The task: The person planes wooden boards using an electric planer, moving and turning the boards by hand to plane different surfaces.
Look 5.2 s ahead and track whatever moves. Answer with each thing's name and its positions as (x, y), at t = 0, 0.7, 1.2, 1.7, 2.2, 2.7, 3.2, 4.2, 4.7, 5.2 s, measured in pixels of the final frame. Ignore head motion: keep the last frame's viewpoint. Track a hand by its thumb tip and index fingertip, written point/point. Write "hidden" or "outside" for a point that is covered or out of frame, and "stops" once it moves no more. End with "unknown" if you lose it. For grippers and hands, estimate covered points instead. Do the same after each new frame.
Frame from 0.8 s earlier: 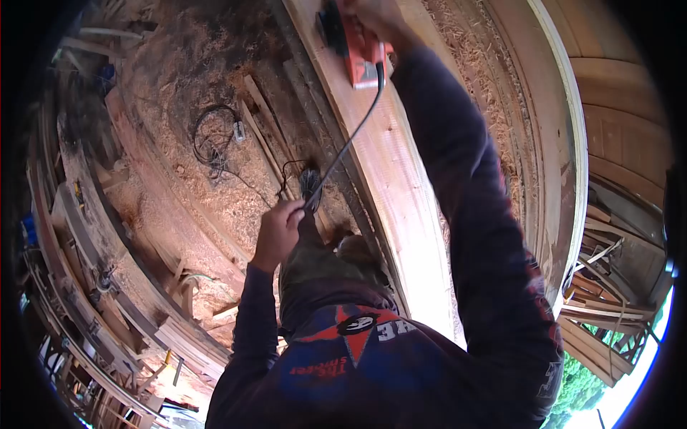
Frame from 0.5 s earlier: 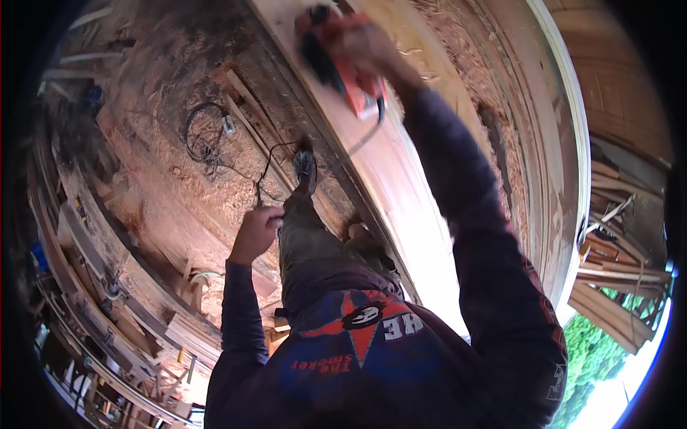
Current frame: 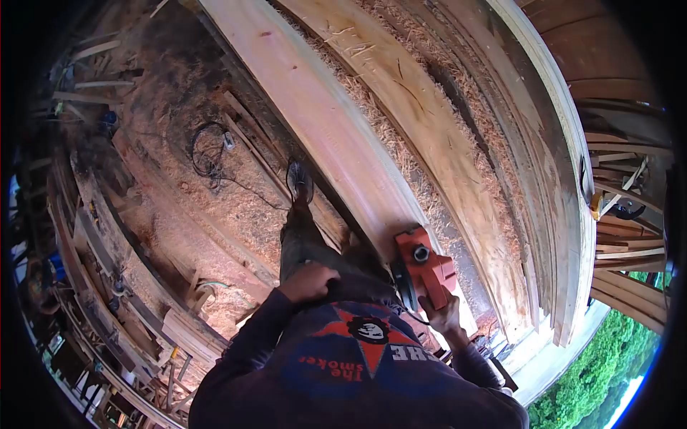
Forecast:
red electric planer: (425, 270) (289, 52) (286, 61) (423, 283) (383, 227) (291, 97) (429, 299) (517, 317) (519, 293) (519, 300)
long pale pinkish wooden board: (322, 123) (322, 123) (322, 123) (322, 123) (322, 123) (322, 123) (322, 123) (382, 213) (381, 212) (383, 202)
black power cord: (360, 292) (318, 211) (295, 193) (366, 299) (356, 274) (306, 208) (349, 298) (308, 250) stops
left hand: (322, 286)/(334, 277) (246, 211)/(251, 201) (239, 201)/(241, 194) (340, 302)/(345, 295) (306, 286)/(313, 277) (267, 249)/(266, 244) (360, 313)/(357, 307) (425, 297)/(415, 300) stops
right hand: (421, 299)/(423, 297) (278, 47)/(276, 37) (267, 45)/(265, 44) (421, 310)/(426, 305) (375, 253)/(384, 240) (261, 98)/(264, 98) (432, 324)/(437, 314) (517, 333)/(522, 325) (521, 309)/(523, 304) (521, 314)/(525, 308)

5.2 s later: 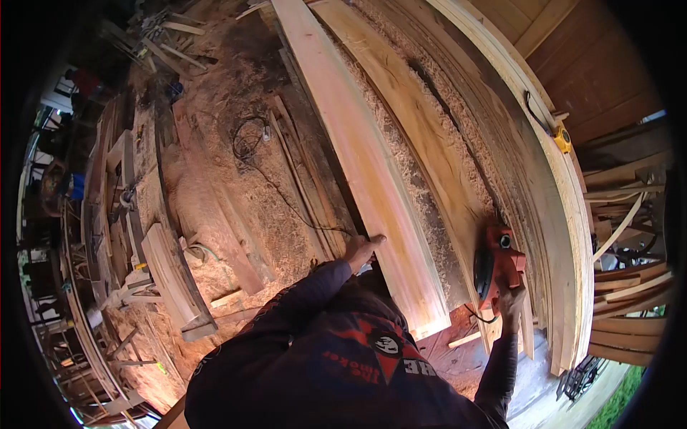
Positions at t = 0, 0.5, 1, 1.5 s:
long pale pinkish wooden board: (367, 166) (369, 142) (378, 145) (372, 158)
right hand: (500, 276)/(506, 275) (496, 278)/(520, 279) (429, 311)/(438, 313) (428, 310)/(434, 315)

